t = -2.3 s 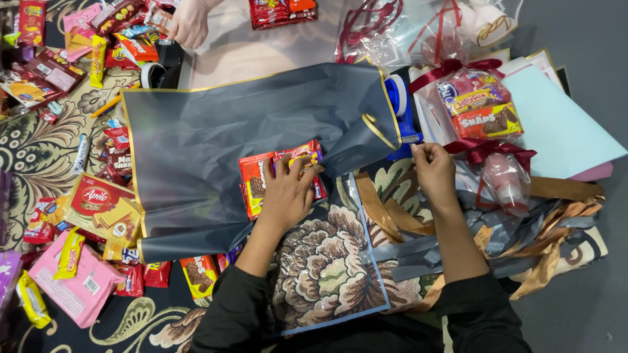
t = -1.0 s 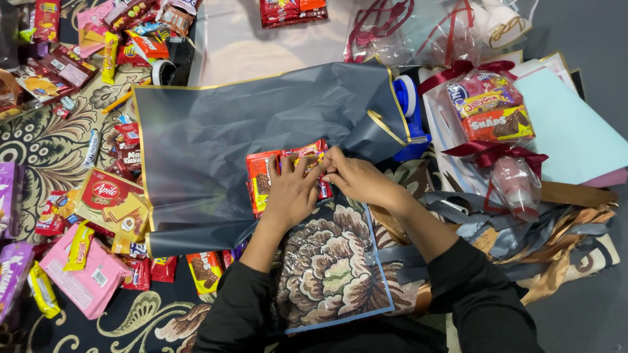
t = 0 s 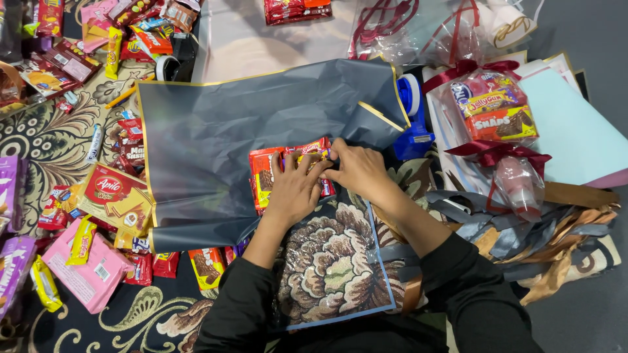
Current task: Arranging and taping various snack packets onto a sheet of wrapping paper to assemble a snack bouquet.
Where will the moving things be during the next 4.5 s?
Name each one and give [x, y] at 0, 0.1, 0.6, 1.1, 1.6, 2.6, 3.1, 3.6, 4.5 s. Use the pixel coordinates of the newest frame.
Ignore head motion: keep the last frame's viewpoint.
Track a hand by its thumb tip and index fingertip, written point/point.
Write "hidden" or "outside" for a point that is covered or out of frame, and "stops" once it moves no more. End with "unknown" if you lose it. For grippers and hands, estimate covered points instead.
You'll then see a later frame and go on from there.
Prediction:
dark grey wrapping paper with gold border: [257, 142] [257, 141] [260, 143] [261, 142] [261, 141] [263, 139] [263, 139] [262, 141] [255, 155]
bundle of red snack packets: [291, 175] [291, 174] [292, 175] [293, 174] [292, 175] [291, 173] [292, 172] [297, 178] [297, 191]
left hand: [316, 181]/[328, 164] [317, 182]/[328, 165] [317, 183]/[328, 167] [310, 183]/[319, 163] [278, 233]/[264, 210] [263, 211]/[255, 195] [266, 214]/[248, 179] [277, 226]/[269, 192] [269, 246]/[274, 205]
right hand: [328, 173]/[337, 157] [329, 174]/[339, 160] [348, 183]/[344, 185] [350, 189]/[345, 181] [298, 236]/[278, 182] [273, 220]/[274, 178] [275, 171]/[280, 146] [282, 177]/[284, 154] [286, 192]/[276, 156]

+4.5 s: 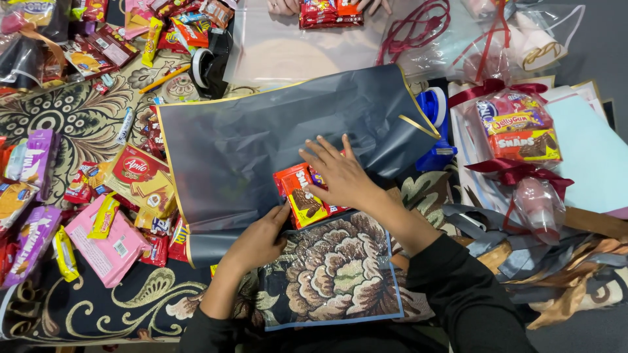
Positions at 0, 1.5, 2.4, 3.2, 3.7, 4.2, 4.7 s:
piece of clear tape: hidden hidden hidden [443, 152] [444, 158] [458, 161] [450, 159]
left hand: [283, 240]/[292, 201] [280, 234]/[278, 229] [291, 251]/[288, 231] [395, 235]/[401, 222] [423, 190]/[435, 158] [421, 189]/[429, 157] [419, 192]/[428, 156]
right hand: [305, 189]/[299, 153] [296, 231]/[300, 213] [441, 145]/[442, 147] [451, 153]/[466, 141] [443, 162]/[455, 158] [466, 162]/[472, 151] [452, 163]/[458, 152]

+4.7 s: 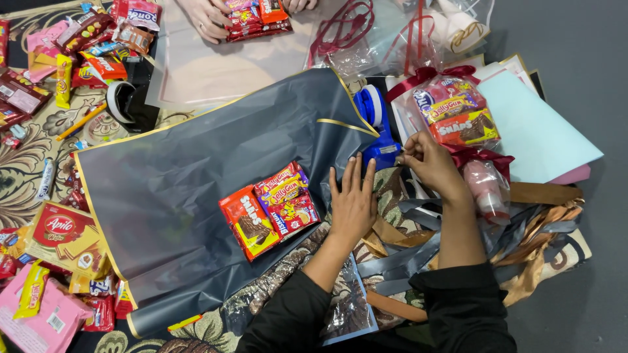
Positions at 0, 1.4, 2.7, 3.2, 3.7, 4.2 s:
bunch of gold and grey ribbons: [493, 237] [443, 244] [443, 249] [431, 263] stops
piece of clear tape: [399, 157] [454, 96] [474, 155] [324, 224] [262, 246] [257, 258]
left hand: [374, 196]/[374, 160] [410, 304]/[420, 259] [417, 238]/[422, 223] [366, 264]/[365, 252] [262, 287]/[247, 276] [248, 270]/[243, 266]
right hand: [402, 160]/[405, 148] [466, 70]/[475, 74] [482, 150]/[499, 145] [325, 222]/[327, 214] [286, 270]/[269, 245] [265, 259]/[271, 240]

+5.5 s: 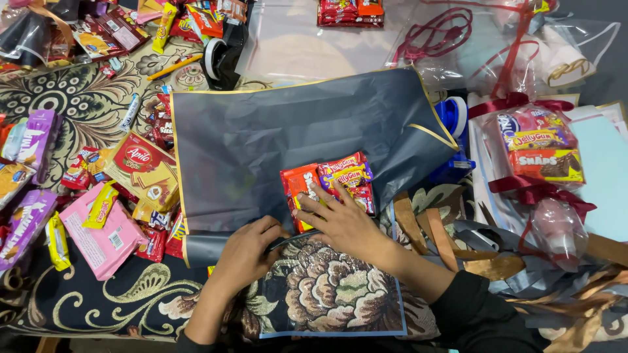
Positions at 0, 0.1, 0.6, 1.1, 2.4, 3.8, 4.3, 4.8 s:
dark grey wrapping paper with gold border: [294, 152] [294, 152] [295, 150] [297, 147] [302, 141] stops
left hand: [282, 252]/[282, 241] [280, 245]/[281, 243] [282, 231]/[279, 228] [281, 218]/[281, 219] [309, 239]/[295, 209] [309, 230]/[305, 205] [308, 234]/[289, 201] [304, 230]/[297, 202]
right hand: [308, 239]/[292, 214] [306, 242]/[291, 212] [308, 239]/[301, 228] [311, 234]/[300, 230] [322, 230]/[314, 204] [362, 224]/[375, 198] [370, 220]/[371, 193] [370, 218]/[374, 187]

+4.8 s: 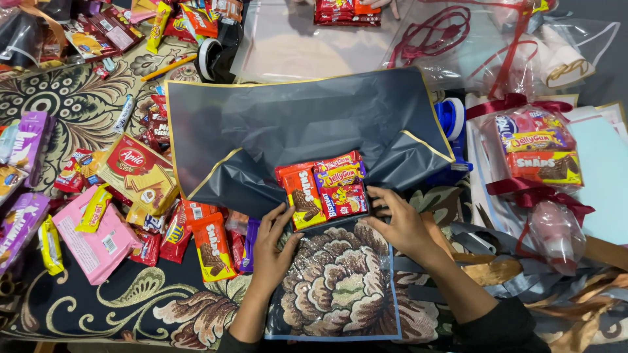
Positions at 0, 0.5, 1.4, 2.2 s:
right hand: [366, 221]/[370, 190] [378, 212]/[376, 190] [461, 158]/[464, 161] [460, 177]/[462, 183]

